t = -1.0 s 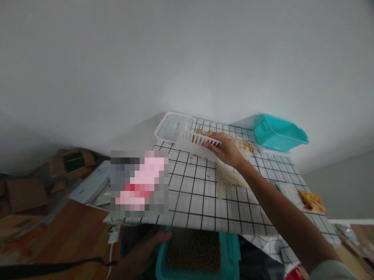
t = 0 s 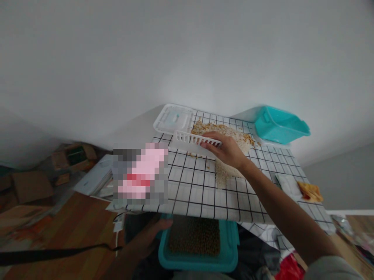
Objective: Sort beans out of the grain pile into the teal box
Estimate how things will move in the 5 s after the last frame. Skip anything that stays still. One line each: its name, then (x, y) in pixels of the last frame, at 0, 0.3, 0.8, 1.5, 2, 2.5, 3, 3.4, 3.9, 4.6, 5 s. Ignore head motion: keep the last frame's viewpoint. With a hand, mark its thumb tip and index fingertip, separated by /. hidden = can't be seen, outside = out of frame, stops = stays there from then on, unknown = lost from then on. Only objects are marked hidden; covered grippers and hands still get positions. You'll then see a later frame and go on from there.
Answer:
white slotted plastic scraper: (195, 145) (195, 145) (194, 144) (218, 152) (217, 159) (219, 163) (208, 152) (199, 150) (197, 160) (194, 164) (189, 178)
teal box with beans: (198, 243) (198, 243) (199, 242) (201, 243) (199, 243) (189, 240) (180, 242) stops
left hand: (172, 220)/(178, 220) (173, 220)/(180, 214) (174, 221)/(179, 212) (175, 221)/(181, 214) (175, 220)/(179, 215) (165, 218)/(170, 212) (157, 221)/(165, 212) (154, 222)/(162, 210) stops
right hand: (204, 146)/(201, 140) (205, 146)/(200, 144) (203, 145)/(199, 145) (229, 150)/(226, 152) (226, 157)/(223, 157) (228, 165)/(227, 162) (216, 154)/(214, 153) (208, 151)/(208, 152) (208, 163)/(205, 159) (203, 171)/(197, 163) (204, 185)/(192, 176)

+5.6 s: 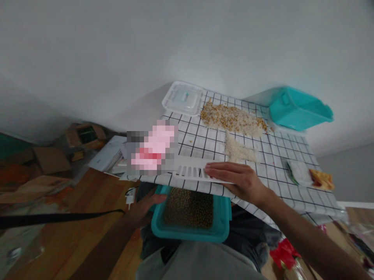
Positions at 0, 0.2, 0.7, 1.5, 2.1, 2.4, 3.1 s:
white slotted plastic scraper: (199, 169) (200, 185) (204, 220) (233, 182) (221, 202) (205, 193) (212, 130)
teal box with beans: (191, 214) (191, 215) (183, 219) (196, 213) (195, 215) (191, 217) (191, 213)
right hand: (220, 183)/(207, 174) (220, 200)/(206, 188) (227, 239)/(214, 234) (241, 194)/(233, 182) (241, 213)/(228, 201) (225, 214)/(212, 196) (219, 130)/(218, 128)

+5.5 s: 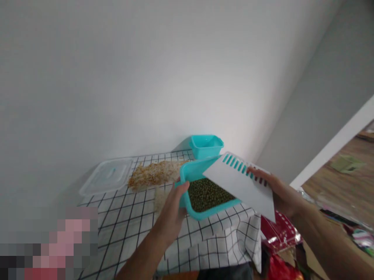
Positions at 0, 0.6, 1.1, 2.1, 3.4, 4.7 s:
white slotted plastic scraper: (243, 181) (237, 164) (234, 154) (159, 225) (150, 183) (151, 185)
teal box with beans: (209, 189) (217, 164) stops
left hand: (188, 202)/(189, 186) (205, 154)/(210, 155) (184, 154)/(186, 150) (140, 231)/(146, 231) (140, 187)/(144, 182) (139, 190)/(142, 185)

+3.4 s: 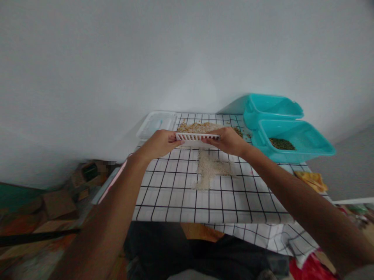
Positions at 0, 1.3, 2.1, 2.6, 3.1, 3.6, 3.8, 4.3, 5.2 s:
white slotted plastic scraper: (196, 142) (198, 144) (198, 164) (187, 164) (201, 172) (216, 163) (220, 159) (219, 164) (245, 149)
left hand: (187, 143)/(189, 138) (186, 146)/(188, 141) (179, 168)/(187, 160) (168, 170)/(177, 160) (182, 190)/(194, 177) (191, 173)/(205, 163) (197, 162)/(209, 156) (197, 165)/(208, 158) (230, 142)/(232, 144)
right hand: (205, 140)/(201, 138) (207, 143)/(204, 141) (211, 167)/(201, 161) (205, 166)/(191, 163) (219, 171)/(203, 169) (239, 167)/(225, 158) (245, 165)/(229, 155) (246, 171)/(228, 160) (260, 159)/(252, 151)

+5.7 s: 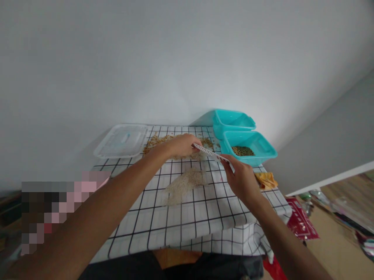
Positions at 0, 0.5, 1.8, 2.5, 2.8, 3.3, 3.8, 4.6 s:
white slotted plastic scraper: (213, 156) (212, 158) (197, 166) (183, 164) (181, 162) (178, 154) (184, 151) (185, 155)
left hand: (199, 151)/(201, 155) (196, 154)/(198, 155) (178, 171)/(180, 170) (165, 176)/(164, 180) (165, 174)/(163, 178) (161, 165)/(161, 168) (168, 161)/(165, 165) (168, 163)/(165, 167)
right hand: (225, 162)/(218, 157) (226, 166)/(219, 160) (214, 165)/(209, 163) (198, 154)/(197, 150) (196, 152)/(194, 147) (192, 145)/(190, 140) (199, 143)/(197, 139) (202, 148)/(199, 145)

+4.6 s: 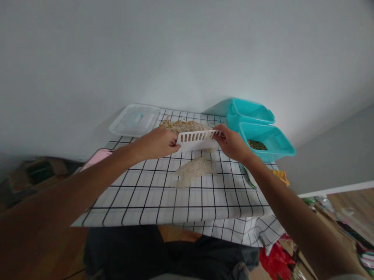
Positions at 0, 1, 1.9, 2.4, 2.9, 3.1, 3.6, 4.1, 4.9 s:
white slotted plastic scraper: (198, 141) (201, 136) stops
left hand: (180, 146)/(176, 151) (184, 143)/(182, 145) (185, 142)/(186, 144) stops
right hand: (216, 137)/(212, 133) (218, 130)/(214, 128) (219, 131)/(216, 130) (217, 128)/(214, 127) (218, 129)/(215, 128) (217, 127)/(214, 126) (219, 131)/(216, 130) stops

